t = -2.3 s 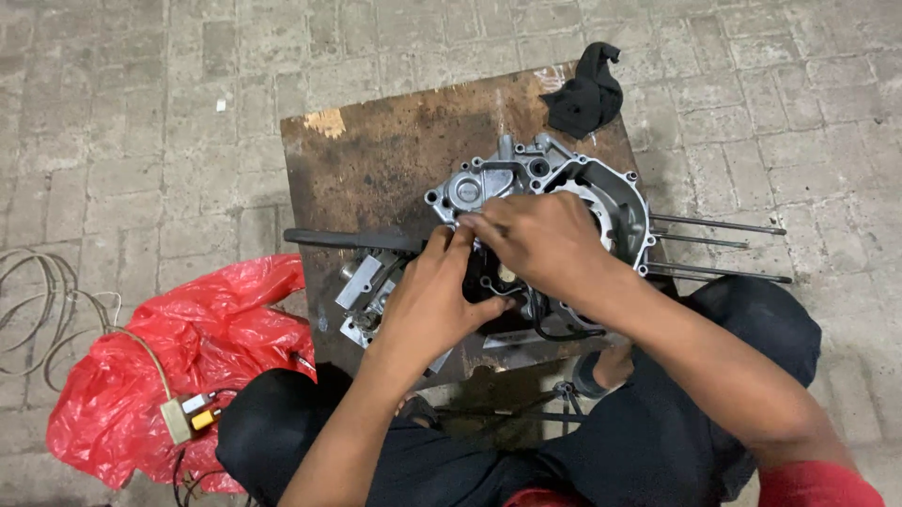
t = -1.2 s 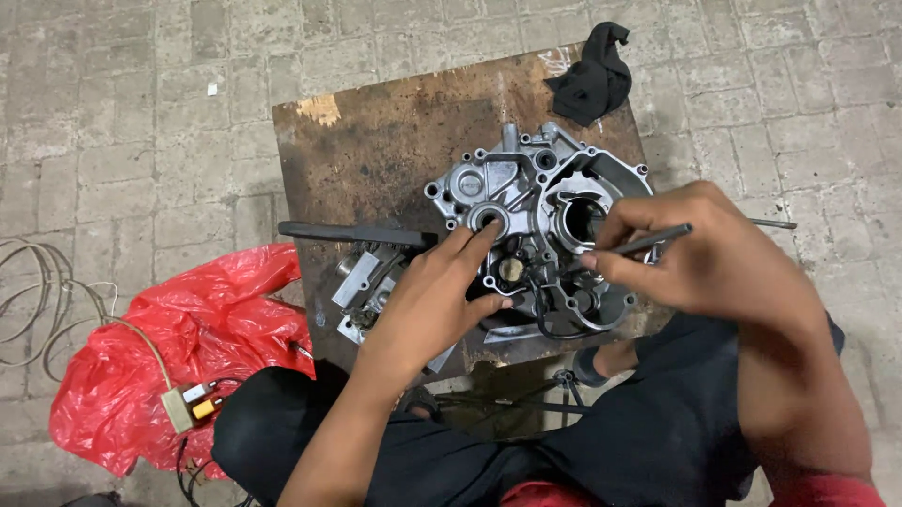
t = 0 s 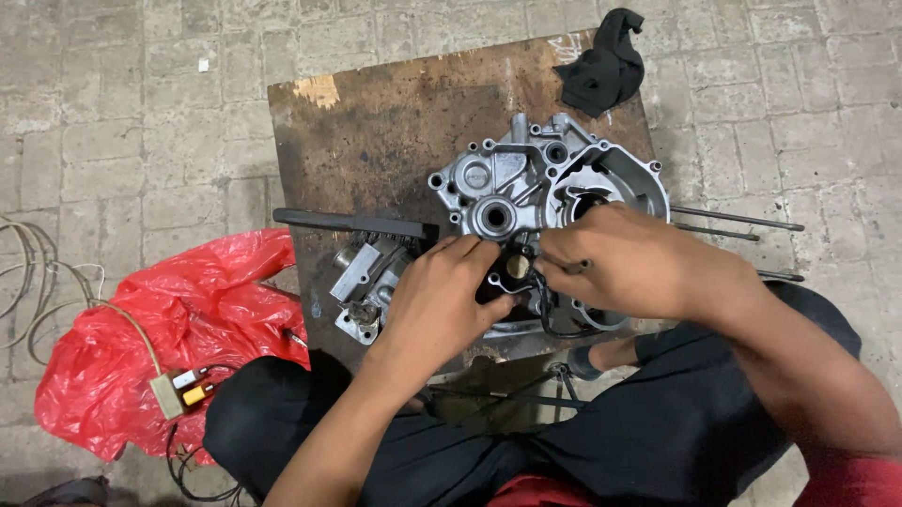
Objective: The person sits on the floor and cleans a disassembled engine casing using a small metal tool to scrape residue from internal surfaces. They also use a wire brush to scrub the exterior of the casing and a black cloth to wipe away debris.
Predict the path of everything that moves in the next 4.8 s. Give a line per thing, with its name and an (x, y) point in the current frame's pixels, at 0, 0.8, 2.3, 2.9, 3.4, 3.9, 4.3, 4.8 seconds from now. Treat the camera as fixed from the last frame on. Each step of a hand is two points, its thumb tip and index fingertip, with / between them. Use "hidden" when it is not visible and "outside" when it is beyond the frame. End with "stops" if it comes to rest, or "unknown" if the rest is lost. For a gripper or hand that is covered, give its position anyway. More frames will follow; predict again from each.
thin metal scraper tool: (571, 268) (536, 256) (685, 214) (662, 258) (672, 210) (638, 248) (595, 269) (583, 247)
left hand: (500, 300)/(490, 262) (508, 304)/(489, 265) (527, 299)/(497, 270) (565, 329)/(549, 276) (520, 273)/(512, 268) (505, 303)/(500, 269) (503, 310)/(491, 281) (497, 311)/(486, 287)
right hand: (557, 275)/(576, 274) (513, 252)/(550, 266) (628, 227)/(638, 224) (642, 280)/(647, 268) (641, 230)/(642, 217) (616, 273)/(610, 257) (588, 293)/(580, 271) (555, 257)/(564, 262)

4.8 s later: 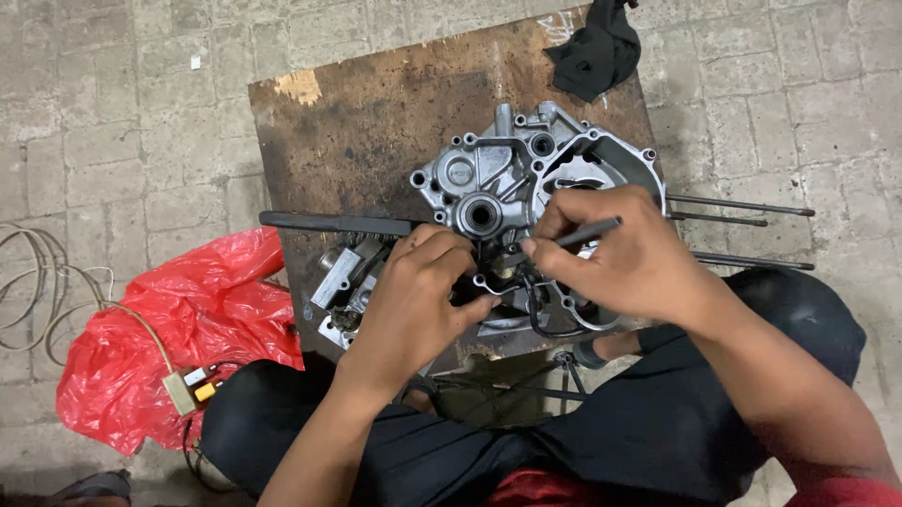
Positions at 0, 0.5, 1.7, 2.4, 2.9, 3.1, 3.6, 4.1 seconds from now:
thin metal scraper tool: (567, 239) (528, 235) (501, 235) (511, 240) (486, 211) (498, 204) (490, 246) (500, 261)
left hand: (483, 306)/(471, 282) (479, 305)/(464, 286) (487, 295)/(461, 296) (485, 307)/(462, 288) (497, 312)/(466, 284) (491, 311)/(452, 287) (461, 293)/(455, 262) (453, 288)/(459, 248)
right hand: (538, 250)/(548, 255) (503, 256)/(529, 259) (486, 234)/(504, 239) (492, 266)/(511, 257) (474, 242)/(498, 248) (482, 232)/(501, 230) (487, 259)/(491, 266) (487, 266)/(486, 278)

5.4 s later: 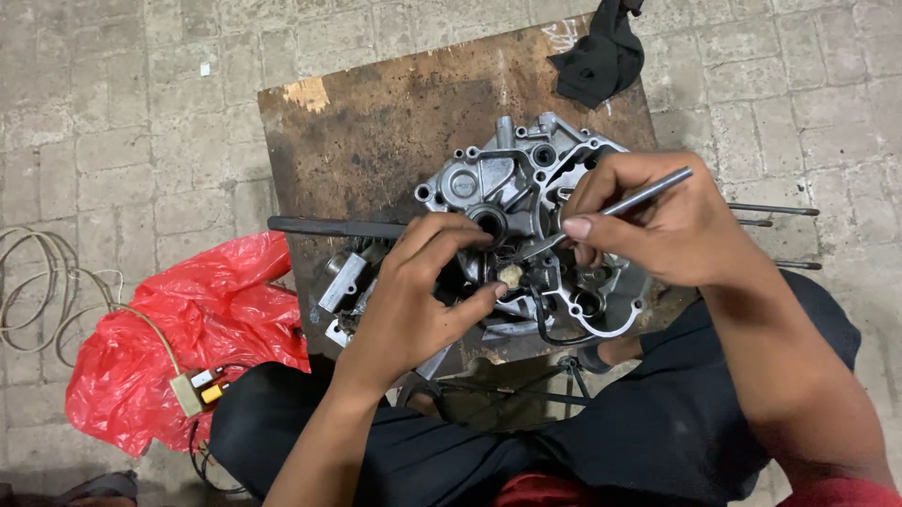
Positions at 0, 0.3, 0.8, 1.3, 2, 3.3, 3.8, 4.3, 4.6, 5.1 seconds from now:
thin metal scraper tool: (609, 213) (610, 179) (654, 99) (625, 103) (380, 110) hidden hidden hidden hidden hidden
black wire brush: (345, 228) (345, 228) (352, 226) (350, 182) (348, 149) (348, 145) (347, 143) (346, 153) (346, 155) (344, 144)
left hand: (497, 294)/(488, 247) (482, 260)/(462, 274) (327, 216)/(321, 176) (328, 175)/(317, 159) (333, 174)/(322, 154) (334, 166)/(326, 146) (332, 164)/(323, 144) (453, 240)/(442, 208) (327, 196)/(301, 177) (289, 166)/(285, 171)
right hand: (571, 236)/(587, 231) (585, 196)/(594, 188) (645, 98)/(645, 88) (611, 104)/(619, 92) (381, 110)/(369, 113) (390, 116)/(393, 114) (375, 116)/(392, 103) (375, 109)/(393, 96) (374, 113)/(393, 106) (379, 106)/(386, 122)

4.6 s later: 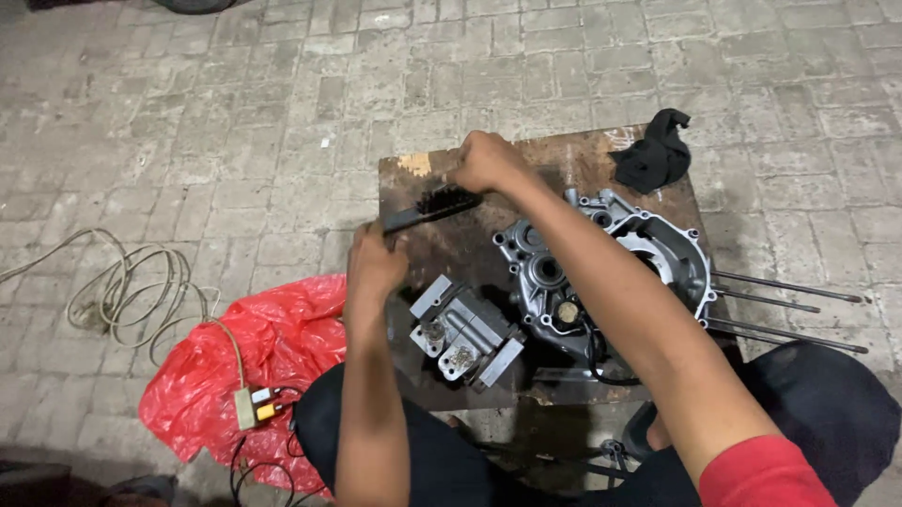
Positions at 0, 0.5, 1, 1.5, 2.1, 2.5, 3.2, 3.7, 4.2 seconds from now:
thin metal scraper tool: hidden hidden hidden hidden (437, 201) (452, 196) (458, 175) hidden hidden
left hand: (403, 241)/(383, 224) (371, 217)/(365, 222) (364, 218)/(358, 223) (379, 224)/(373, 213) (378, 227)/(372, 216) (380, 230)/(373, 220) stops
right hand: (451, 182)/(466, 179) (458, 176)/(461, 189) (463, 176)/(465, 171) (456, 164)/(464, 168) (442, 194)/(465, 197) (460, 188)/(479, 188) (467, 171)/(486, 176) (458, 188)/(467, 185) (474, 188)/(490, 184)

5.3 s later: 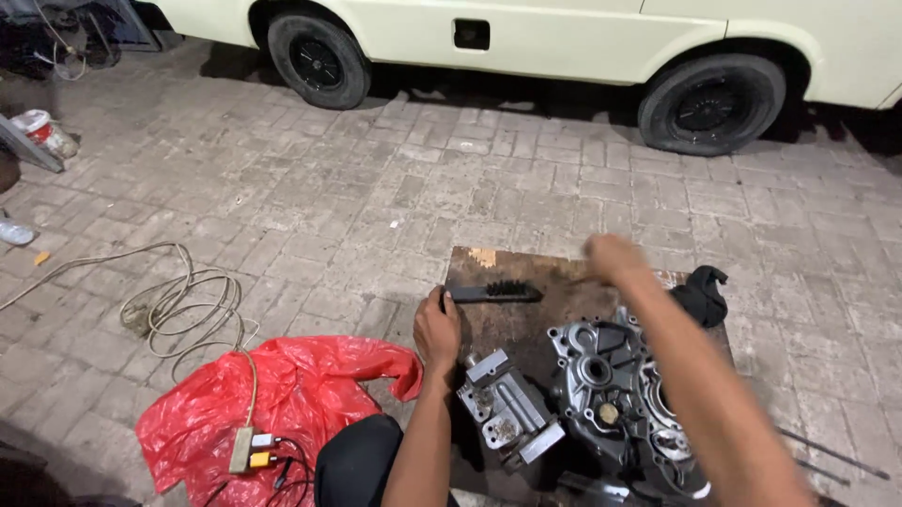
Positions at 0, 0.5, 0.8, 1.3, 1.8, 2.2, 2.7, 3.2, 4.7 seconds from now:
thin metal scraper tool: hidden (783, 313) (810, 338) (783, 393) (719, 423) (721, 404) (695, 416) (741, 434) (660, 423)
left hand: (445, 297)/(442, 290) (445, 261)/(455, 269) (574, 260)/(573, 294) (610, 340)/(601, 375) (646, 443)/(647, 328) (640, 459)/(645, 332) (639, 456)/(648, 330) (639, 466)/(647, 326) (610, 439)/(611, 329)
right hand: (585, 266)/(592, 264) (771, 309)/(787, 308) (812, 328)/(795, 334) (751, 388)/(752, 371) (685, 411)/(702, 422) (676, 399)/(693, 409) (657, 403)/(675, 418) (703, 389)/(732, 420) (639, 431)/(647, 424)

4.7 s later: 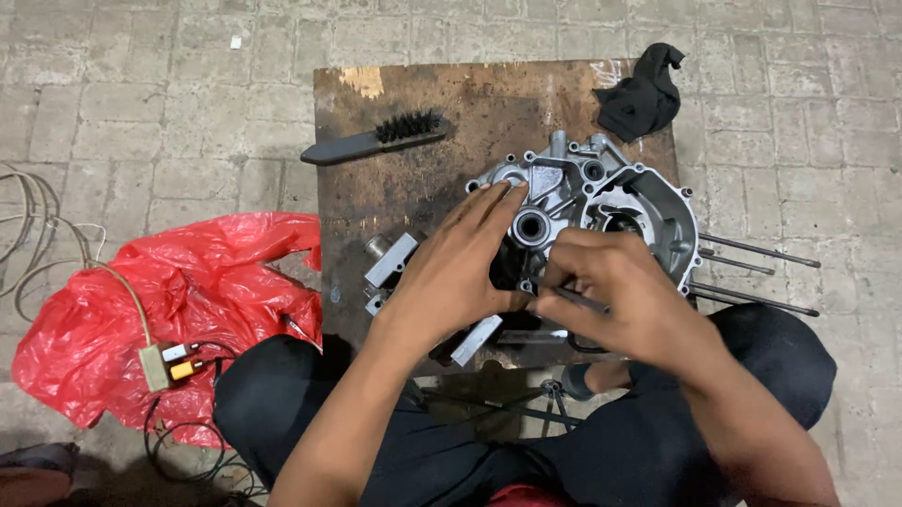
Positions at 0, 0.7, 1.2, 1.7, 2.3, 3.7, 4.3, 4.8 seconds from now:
thin metal scraper tool: (571, 296) (580, 289) (601, 280) (570, 258) (593, 248) (572, 237) (632, 241) (633, 248)
left hand: (519, 306)/(519, 182) (522, 302)/(519, 187) (520, 304)/(521, 187) (522, 305)/(521, 187) (519, 307)/(517, 192) (522, 313)/(520, 201) stops
right hand: (547, 309)/(557, 297) (541, 292)/(563, 300) (558, 275)/(576, 289) (535, 258)/(568, 269) (548, 234)/(569, 264) (544, 259)/(588, 256) (576, 244)/(602, 253) (612, 274)/(614, 274)

